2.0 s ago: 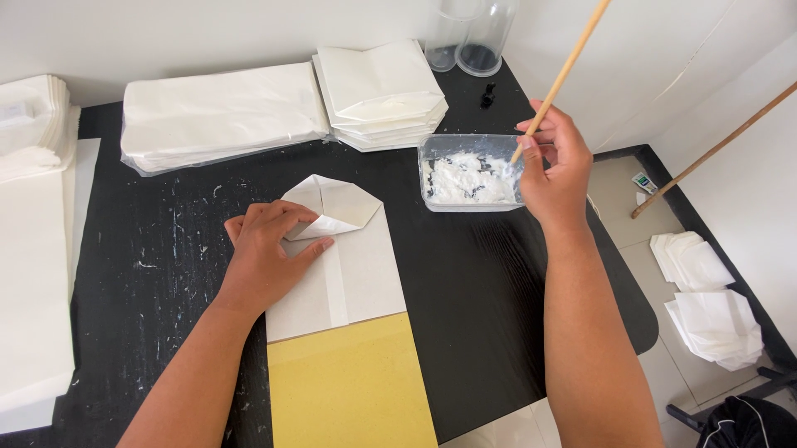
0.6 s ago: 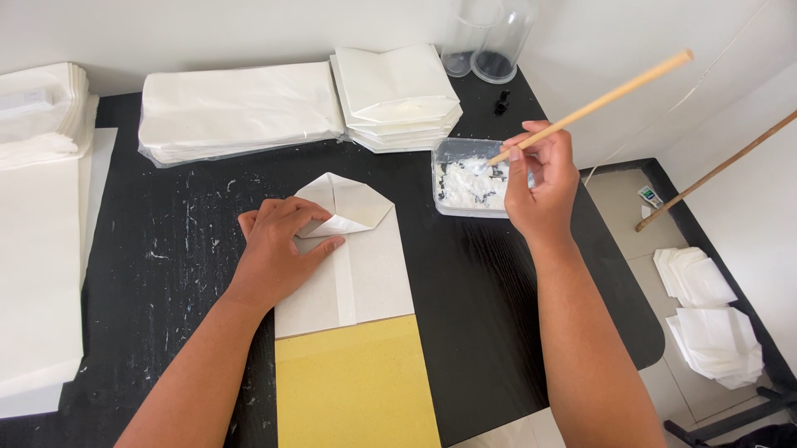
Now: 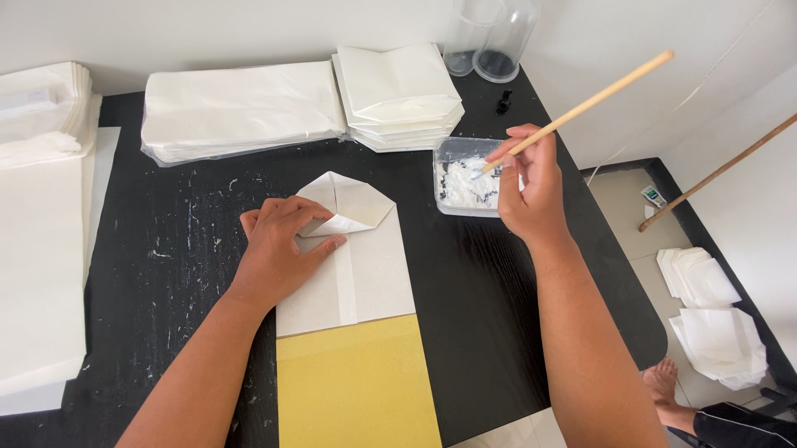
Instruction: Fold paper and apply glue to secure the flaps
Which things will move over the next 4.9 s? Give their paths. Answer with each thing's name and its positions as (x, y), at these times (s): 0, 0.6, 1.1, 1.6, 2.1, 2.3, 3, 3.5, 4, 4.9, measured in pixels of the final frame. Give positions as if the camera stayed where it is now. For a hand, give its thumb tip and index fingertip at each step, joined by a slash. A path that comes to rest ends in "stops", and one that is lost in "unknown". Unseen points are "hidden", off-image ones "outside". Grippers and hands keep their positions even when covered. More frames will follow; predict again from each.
long wooden glue brush: (573, 115) (590, 103) (582, 108) (571, 112) (585, 127) (577, 112) (589, 111) (597, 123) (593, 120) (580, 113)
right hand: (512, 157)/(510, 136) (519, 144)/(530, 130) (509, 145)/(522, 135) (509, 148)/(513, 134) (517, 155)/(515, 134) (519, 155)/(513, 134) (512, 141)/(532, 136) (512, 140)/(532, 139) (509, 142)/(523, 142) (502, 142)/(518, 140)

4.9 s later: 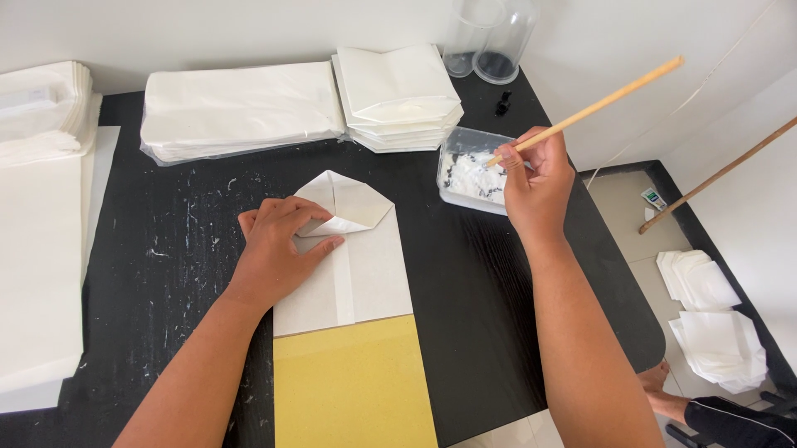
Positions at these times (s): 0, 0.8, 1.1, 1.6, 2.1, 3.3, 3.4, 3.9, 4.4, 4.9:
long wooden glue brush: (582, 115) (590, 113) (603, 112) (577, 119) (564, 109) (595, 116) (607, 122) (600, 145) (570, 159) (445, 173)
white paper bag with folded flaps: (342, 254) (341, 254) (342, 254) (341, 255) (342, 256) (342, 255) (341, 255) (341, 248) (343, 243) (354, 235)
left hand: (337, 241)/(334, 221) (337, 241)/(332, 220) (337, 240)/(333, 221) (336, 240)/(331, 221) (336, 241)/(332, 222) (335, 240)/(332, 221) (336, 241)/(330, 219) (334, 248)/(321, 202) (351, 261)/(354, 223) (388, 282)/(360, 235)
right hand: (504, 143)/(520, 142) (518, 142)/(529, 140) (521, 138)/(539, 138) (498, 150)/(512, 151) (496, 148)/(506, 151) (527, 139)/(533, 139) (542, 135)/(546, 137) (537, 148)/(548, 134) (487, 159)/(508, 141) (377, 191)/(385, 179)

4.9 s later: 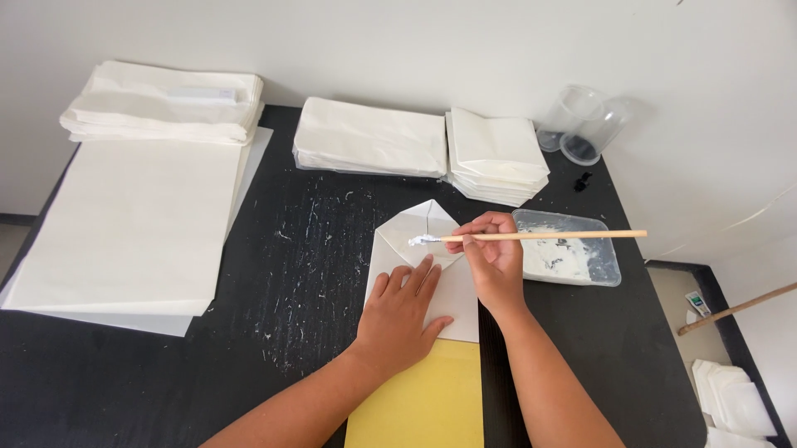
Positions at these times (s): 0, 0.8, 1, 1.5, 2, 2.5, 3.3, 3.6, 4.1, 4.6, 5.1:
long wooden glue brush: (529, 235) (515, 236) (524, 238) (520, 240) (519, 243) (531, 237) (537, 236) (537, 238) (539, 229) (508, 219) (536, 219)
left hand: (449, 318)/(435, 269) (457, 322)/(438, 270) (456, 323)/(438, 270) (456, 323)/(439, 269) (461, 329)/(444, 274) (464, 337)/(447, 275) (466, 345)/(449, 280) (466, 356)/(450, 279) stops
right hand: (463, 236)/(473, 228) (446, 241)/(454, 231) (453, 240)/(459, 231) (450, 242)/(455, 231) (445, 246)/(450, 234) (455, 246)/(460, 234) (461, 250)/(465, 236) (457, 251)/(460, 239) (459, 239)/(467, 229) (440, 233)/(446, 228) (463, 241)/(466, 232)

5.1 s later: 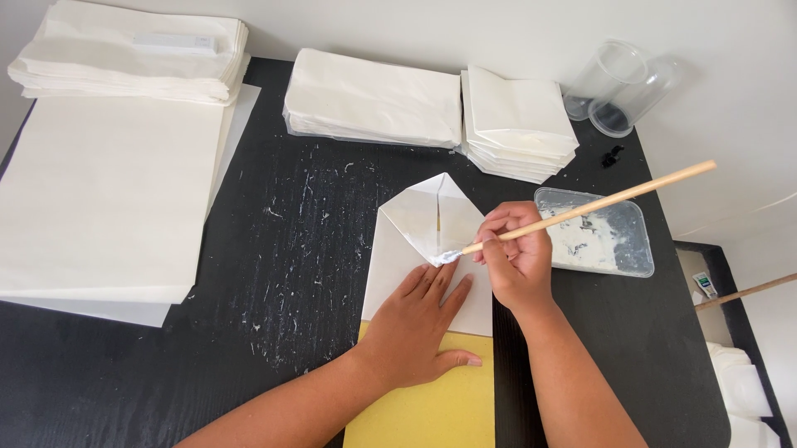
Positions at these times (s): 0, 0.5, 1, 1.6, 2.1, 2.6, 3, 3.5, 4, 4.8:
long wooden glue brush: (575, 212) (606, 203) (576, 205) (576, 202) (569, 197) (578, 197) (587, 194) (576, 192) (604, 190) (584, 198)
left hand: (484, 365)/(467, 277) (475, 326)/(455, 303) (425, 266)/(431, 255) stops
right hand: (485, 233)/(490, 223) (523, 214)/(532, 206) (502, 225)/(513, 207) (507, 222)/(517, 205) (504, 218)/(514, 205) (512, 212)/(523, 203) (516, 211)/(528, 205) (506, 214)/(518, 205) (517, 211)/(529, 202) (503, 224)/(514, 205)

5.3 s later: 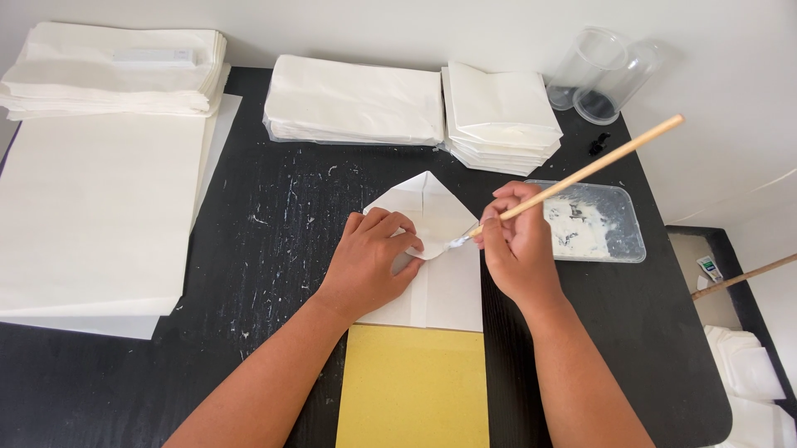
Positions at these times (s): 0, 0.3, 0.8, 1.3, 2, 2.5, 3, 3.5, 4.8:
long wooden glue brush: (564, 183) (560, 183) (578, 177) (581, 182) (651, 179) (633, 177) stops
left hand: (417, 264)/(417, 251) (417, 263)/(417, 250) (417, 253)/(415, 242) (419, 252)/(416, 239) (414, 252)/(418, 237) (414, 253)/(421, 226) (415, 250)/(420, 230) (417, 248)/(420, 230) (414, 227)/(406, 206)
right hand: (491, 217)/(499, 196) (489, 217)/(495, 197) (506, 210)/(514, 195) (524, 198)/(537, 186) (605, 193)/(661, 181) (512, 215)/(492, 190) (437, 258)/(430, 232) (438, 251)/(435, 238) (436, 229)/(438, 213)

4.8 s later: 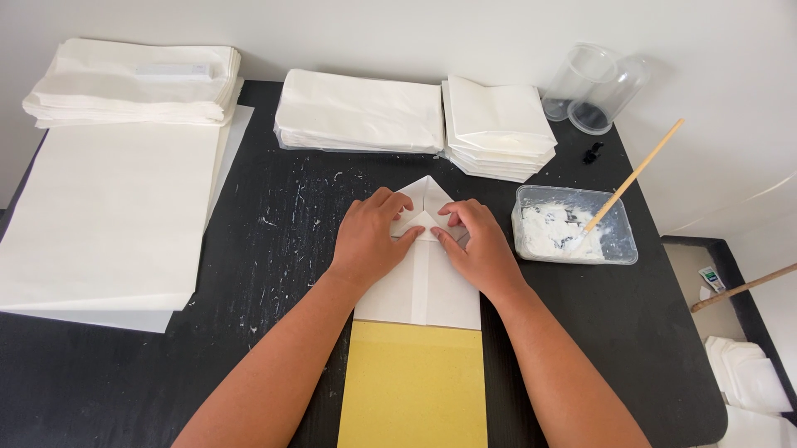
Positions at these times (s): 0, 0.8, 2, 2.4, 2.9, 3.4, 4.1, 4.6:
left hand: (417, 230)/(409, 210) (408, 249)/(405, 232) (421, 253)/(414, 235) (407, 248)/(405, 237) (394, 237)/(386, 238) (366, 194)/(437, 212) (436, 252)/(439, 218) (423, 257)/(410, 219)
right hand: (438, 232)/(440, 217) (425, 248)/(422, 224) (431, 252)/(431, 219) (423, 245)/(421, 216) (430, 243)/(438, 213) (441, 230)/(440, 206) (461, 219)/(448, 210) (462, 244)/(446, 213)

